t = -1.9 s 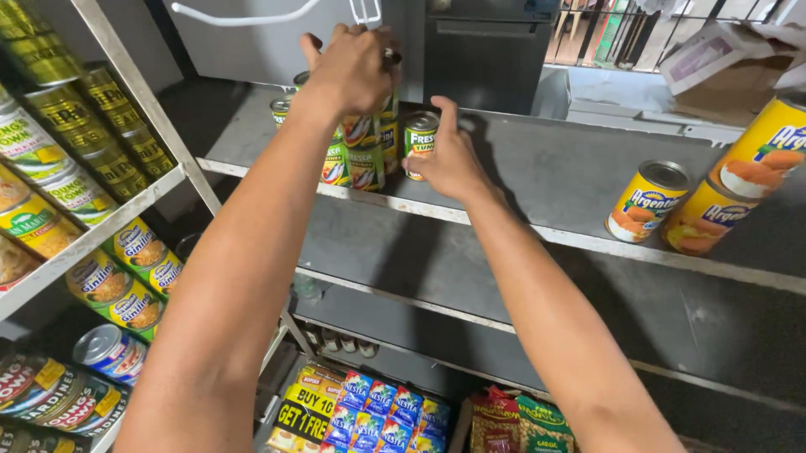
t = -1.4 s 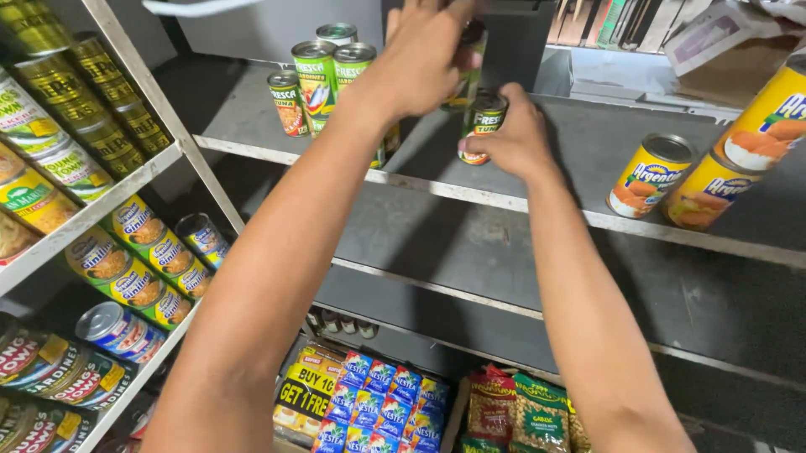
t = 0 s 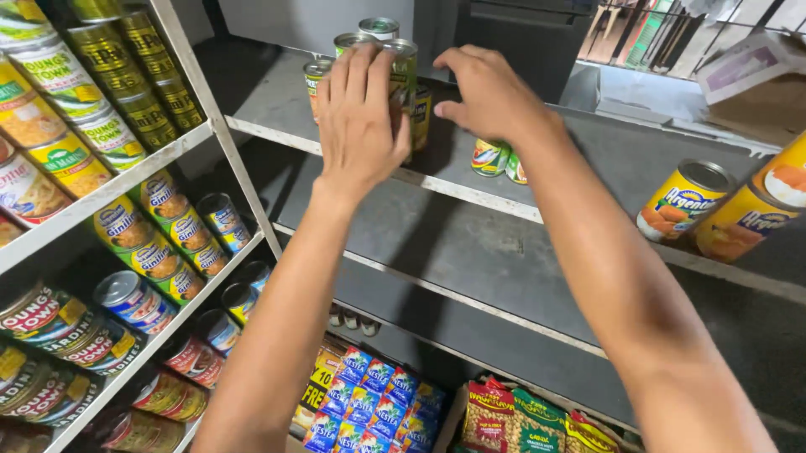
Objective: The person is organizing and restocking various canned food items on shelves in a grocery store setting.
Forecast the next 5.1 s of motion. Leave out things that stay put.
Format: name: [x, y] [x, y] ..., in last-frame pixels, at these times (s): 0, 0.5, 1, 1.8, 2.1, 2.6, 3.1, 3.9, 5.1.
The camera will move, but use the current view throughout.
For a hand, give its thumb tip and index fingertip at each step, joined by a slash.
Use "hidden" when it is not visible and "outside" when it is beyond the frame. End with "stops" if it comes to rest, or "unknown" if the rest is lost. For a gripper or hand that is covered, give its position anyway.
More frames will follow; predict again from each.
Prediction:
Argentina corned beef can: [421, 120] [417, 126] [450, 149] outside outside outside outside outside outside
left hand: [402, 111]/[391, 51] [377, 117]/[387, 46] [400, 174]/[385, 109] outside outside outside outside outside outside
right hand: [439, 103]/[440, 59] [427, 120]/[427, 89] [452, 144]/[478, 65] outside outside outside outside outside outside

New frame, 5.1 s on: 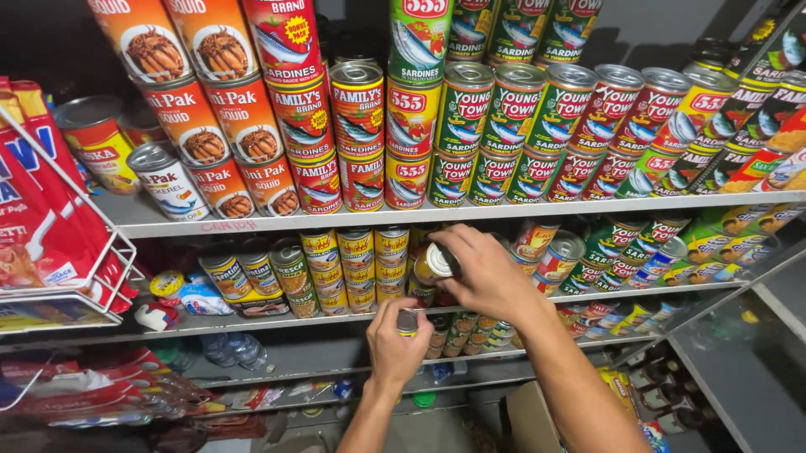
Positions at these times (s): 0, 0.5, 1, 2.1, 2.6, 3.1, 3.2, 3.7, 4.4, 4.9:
small Argentina corned beef can: [407, 325] hidden hidden hidden hidden [437, 337] [440, 334] [460, 313] [466, 239] [446, 234]
left hand: [423, 312]/[411, 298] [432, 297]/[408, 278] [434, 290]/[408, 278] [432, 289]/[409, 278] [434, 288]/[410, 278] [381, 300]/[424, 284] [371, 295]/[427, 280] [406, 306]/[425, 278] [443, 290]/[418, 270] [442, 288]/[410, 265]
right hand: [441, 282]/[435, 236] [440, 277]/[426, 233] [439, 275]/[427, 230] [438, 274]/[434, 231] [441, 272]/[434, 228] [473, 274]/[472, 262] [475, 285]/[469, 277] [470, 326]/[458, 279] [467, 247]/[478, 208] [453, 236]/[470, 209]

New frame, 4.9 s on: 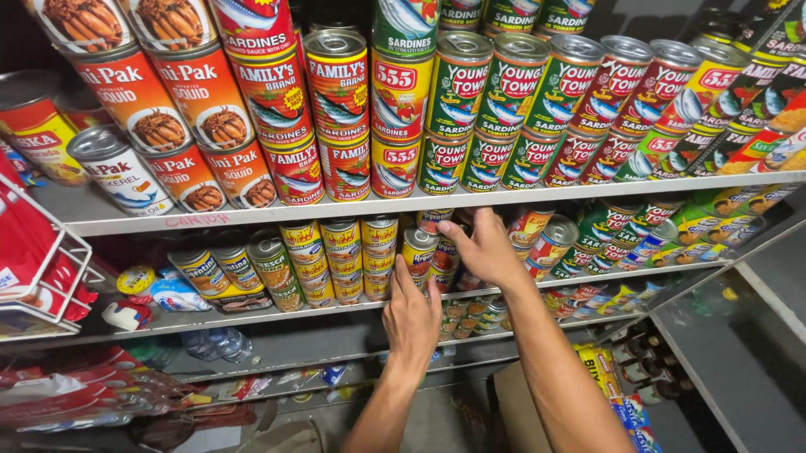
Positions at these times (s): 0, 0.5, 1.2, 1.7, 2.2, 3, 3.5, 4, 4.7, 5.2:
small Argentina corned beef can: [435, 221] [435, 223] [438, 227] [445, 226] [426, 231] stops
left hand: [431, 279]/[397, 256] [423, 280]/[398, 263] [429, 275]/[399, 257] [428, 274]/[399, 258] [425, 276]/[398, 258] [424, 279]/[399, 257] [424, 281]/[398, 258] [422, 282]/[399, 260] [424, 286]/[402, 262] [429, 286]/[402, 241]
right hand: [442, 224]/[459, 196] [441, 233]/[454, 208] [434, 233]/[448, 207] [444, 240]/[455, 211] [428, 246]/[443, 219] [419, 254]/[444, 210] [419, 254]/[442, 213] [420, 256]/[443, 214] [452, 253]/[466, 226] [420, 251]/[445, 214]

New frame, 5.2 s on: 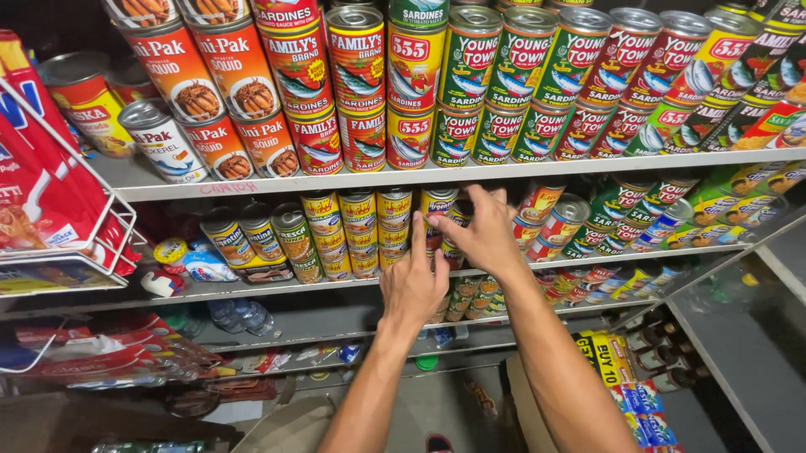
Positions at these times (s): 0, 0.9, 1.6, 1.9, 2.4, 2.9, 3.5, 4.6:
left hand: [440, 253]/[415, 210] [436, 255]/[413, 209] [459, 285]/[455, 286] [544, 327]/[530, 338] outside outside outside outside
right hand: [432, 220]/[456, 185] [445, 215]/[468, 192] [537, 264]/[545, 253] [607, 321]/[609, 313] outside outside outside outside

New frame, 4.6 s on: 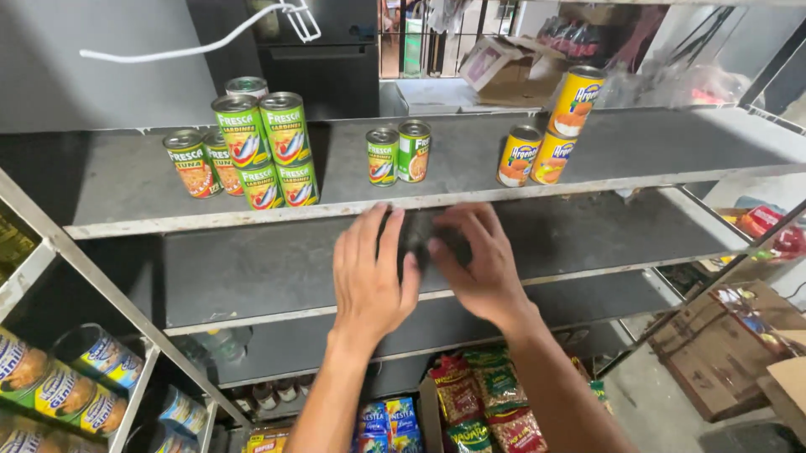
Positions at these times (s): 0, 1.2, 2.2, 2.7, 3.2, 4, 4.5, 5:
slim yellow Argentina calcium can: [518, 156] [518, 156] [518, 156] [530, 150] [497, 158] [374, 394] outside hidden
yellow Argentina meat loaf can: [576, 102] [576, 102] [576, 102] [578, 105] [574, 112] [598, 114] outside outside
left hand: [409, 260]/[396, 214] [398, 159]/[369, 122] [420, 172]/[397, 133] [560, 157]/[521, 122] [514, 131]/[506, 126] [366, 439]/[374, 374] unknown
right hand: [433, 248]/[436, 228] [406, 167]/[411, 130] [542, 150]/[559, 141] [566, 125]/[567, 112] [565, 138]/[568, 122] [581, 132]/[586, 122] outside unknown

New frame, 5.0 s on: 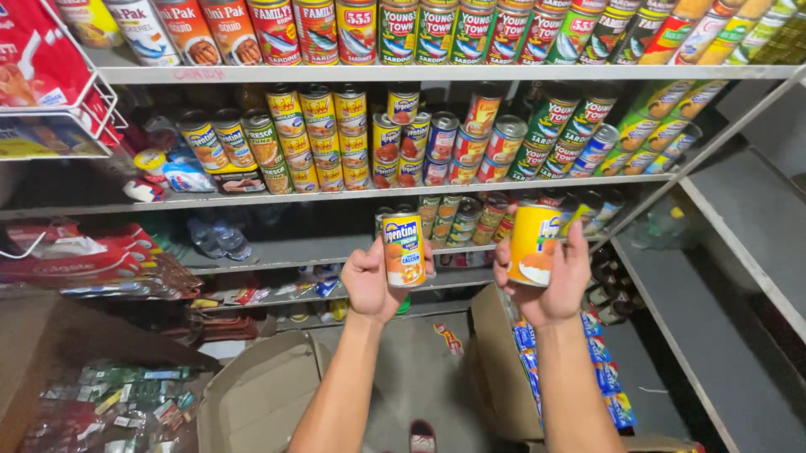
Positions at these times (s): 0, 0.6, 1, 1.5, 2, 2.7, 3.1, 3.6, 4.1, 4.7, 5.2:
slim yellow Argentina calcium can: [403, 250] [439, 229] [472, 228] [420, 264] [354, 263] [345, 243] [344, 238] [353, 241] [363, 245] stops
yellow Argentina meat loaf can: [535, 245] [506, 219] [529, 222] [500, 216] [402, 234] [376, 225] [343, 229] [342, 233] [355, 227] stops
left hand: [372, 255]/[414, 228] [440, 218]/[444, 205] [463, 211]/[492, 215] [435, 259]/[427, 240] [363, 269]/[355, 244] [352, 250]/[342, 231] [348, 245]/[343, 227] [357, 247]/[350, 232] [365, 248]/[356, 228] [369, 244]/[359, 228] [368, 244]/[354, 224]
right hand: [583, 220]/[516, 210] [531, 200]/[490, 211] [555, 202]/[509, 224] [522, 201]/[484, 203] [416, 220]/[407, 215] [366, 232]/[381, 214] [339, 238]/[349, 214] [343, 236]/[338, 209] [356, 235]/[361, 222] [357, 229]/[363, 212] [365, 233]/[355, 211]

